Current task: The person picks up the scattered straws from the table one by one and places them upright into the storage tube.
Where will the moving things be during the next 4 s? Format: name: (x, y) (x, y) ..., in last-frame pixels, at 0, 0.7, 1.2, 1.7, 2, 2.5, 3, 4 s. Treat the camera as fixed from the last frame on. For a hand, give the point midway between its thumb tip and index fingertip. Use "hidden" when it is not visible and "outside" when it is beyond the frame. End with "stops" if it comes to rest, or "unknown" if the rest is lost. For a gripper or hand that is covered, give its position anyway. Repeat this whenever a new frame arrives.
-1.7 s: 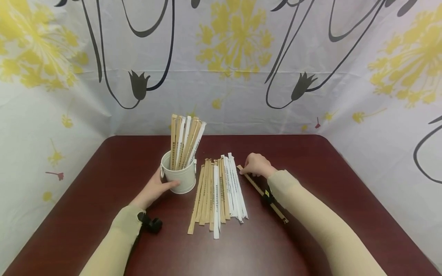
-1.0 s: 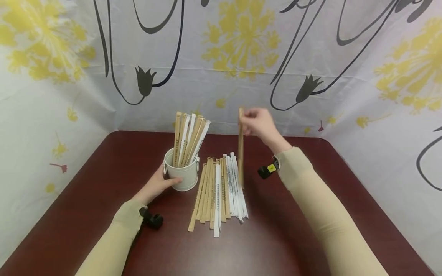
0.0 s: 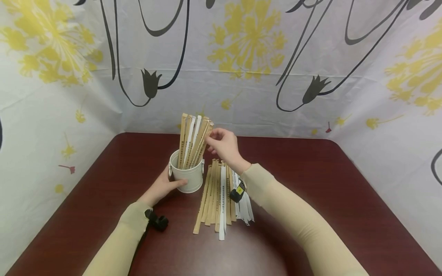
white paper-wrapped straw: hidden hidden (247, 190) (250, 184) (253, 186) (255, 184) (257, 178) (236, 124)
right hand: (211, 137) (227, 151) (248, 171) (247, 173) (249, 174) (253, 170) (249, 172) (237, 105)

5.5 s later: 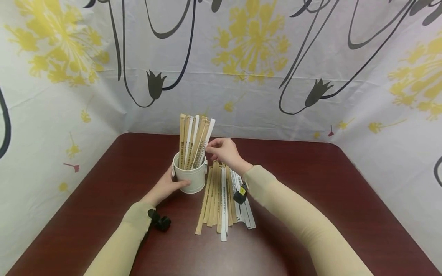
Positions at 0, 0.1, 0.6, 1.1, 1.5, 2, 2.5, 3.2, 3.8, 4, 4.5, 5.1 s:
white paper-wrapped straw: (257, 185) (257, 185) (257, 185) (257, 185) (257, 185) (256, 185) (251, 157) (209, 137) (206, 144) stops
right hand: (210, 149) (209, 150) (207, 145) (205, 151) (231, 149) (249, 174) (250, 144) (215, 132) (211, 147) (208, 146) (212, 143) (246, 176)

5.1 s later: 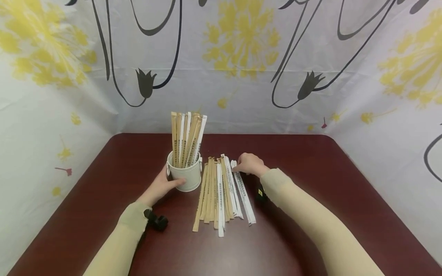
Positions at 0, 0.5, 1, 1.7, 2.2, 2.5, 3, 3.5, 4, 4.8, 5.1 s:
white paper-wrapped straw: (244, 192) (249, 192) (245, 177) (202, 125) (199, 144) (199, 143) (199, 143) (199, 143) (199, 143) hidden hidden
white paper-wrapped straw: (241, 194) (247, 194) (247, 195) (247, 195) (247, 195) (247, 195) (247, 193) (257, 188) (245, 168) (199, 130) (198, 140)
right hand: (241, 172) (242, 173) (241, 157) (210, 108) (205, 140) (209, 144) (246, 173) (246, 171) (237, 147) (204, 111) (204, 129)

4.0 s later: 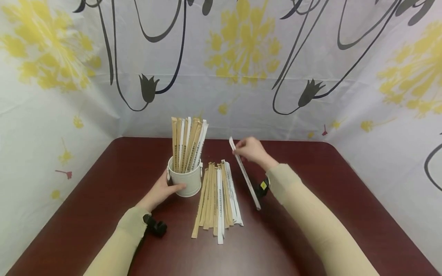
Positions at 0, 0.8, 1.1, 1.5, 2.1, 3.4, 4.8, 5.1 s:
white paper-wrapped straw: (245, 173) (200, 135) (199, 145) (200, 146) (200, 145) hidden hidden hidden
white paper-wrapped straw: hidden hidden hidden hidden (234, 192) (244, 190) (200, 146) (201, 145)
right hand: (237, 152) (206, 117) (205, 133) (205, 144) (232, 168) (239, 170) (207, 140) (210, 144)

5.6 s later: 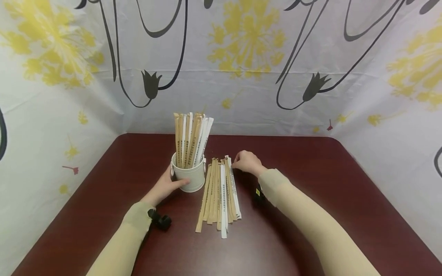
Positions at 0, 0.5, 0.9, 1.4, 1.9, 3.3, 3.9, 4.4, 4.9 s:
white paper-wrapped straw: (235, 188) (235, 187) (248, 186) (241, 160) (211, 113) (204, 142) hidden hidden hidden
white paper-wrapped straw: hidden hidden (232, 190) (232, 190) (232, 190) (232, 190) (232, 189) (234, 187) (243, 180)
right hand: (237, 167) (238, 171) (240, 172) (236, 140) (220, 94) (212, 140) (234, 168) (234, 171) (238, 171)

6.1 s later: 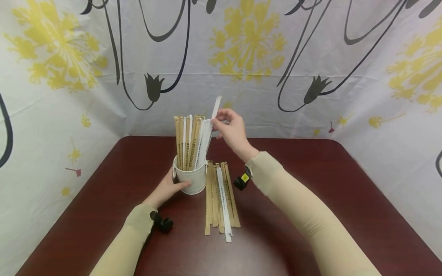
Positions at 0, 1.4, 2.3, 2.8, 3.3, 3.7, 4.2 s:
white paper-wrapped straw: (210, 130) (206, 144) hidden hidden hidden hidden hidden
brown paper-wrapped straw: (233, 194) (234, 195) (257, 192) (259, 177) (225, 127) (209, 132) (205, 145)
right hand: (217, 118) (236, 173) (244, 174) (249, 156) (234, 104) (216, 112) (213, 139)

